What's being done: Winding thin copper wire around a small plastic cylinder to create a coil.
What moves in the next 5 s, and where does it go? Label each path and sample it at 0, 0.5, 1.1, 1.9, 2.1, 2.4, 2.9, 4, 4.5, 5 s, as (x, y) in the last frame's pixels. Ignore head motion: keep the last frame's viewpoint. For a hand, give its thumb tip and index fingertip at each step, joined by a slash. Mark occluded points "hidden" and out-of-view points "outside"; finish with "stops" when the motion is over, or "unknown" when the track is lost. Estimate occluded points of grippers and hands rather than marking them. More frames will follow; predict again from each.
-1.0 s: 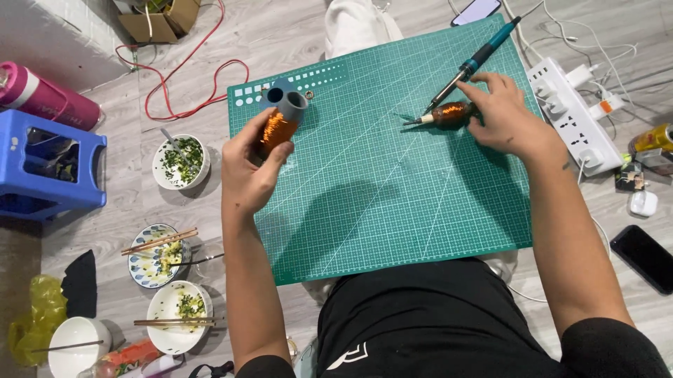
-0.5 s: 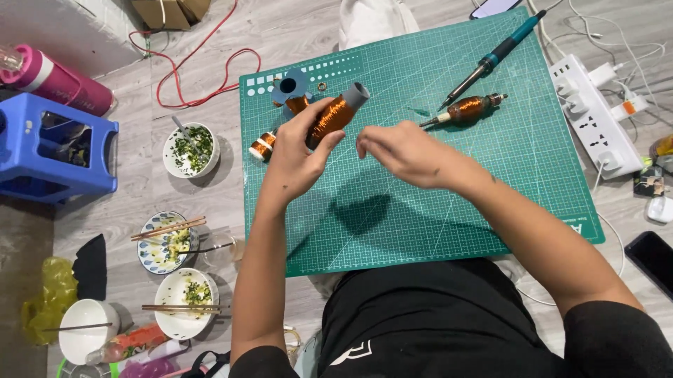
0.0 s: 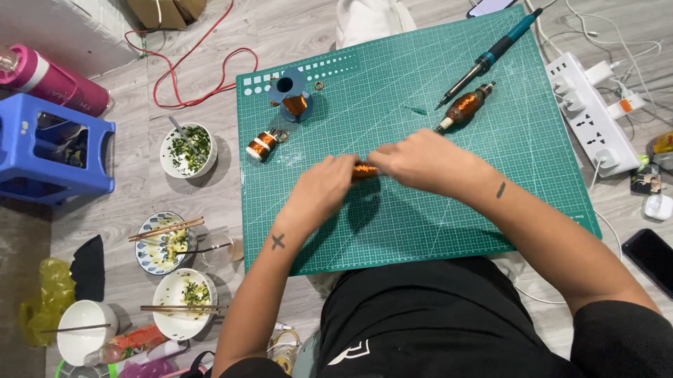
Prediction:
gray plastic cylinder wound with copper wire: (363, 171) (351, 149) (379, 158) (386, 124) (394, 122) (391, 117) stops
left hand: (347, 180)/(354, 157) (345, 162)/(343, 140) (365, 170)/(372, 142) (380, 145)/(385, 112) (382, 137)/(388, 109) (382, 128)/(384, 101) stops
right hand: (381, 161)/(376, 158) (374, 170)/(374, 177) (390, 123)/(384, 129) (344, 179)/(349, 171) (258, 302)/(260, 277) (213, 372)/(246, 343) (234, 336)/(246, 325) (227, 353)/(247, 336) (228, 355)/(253, 333) (225, 347)/(252, 329)

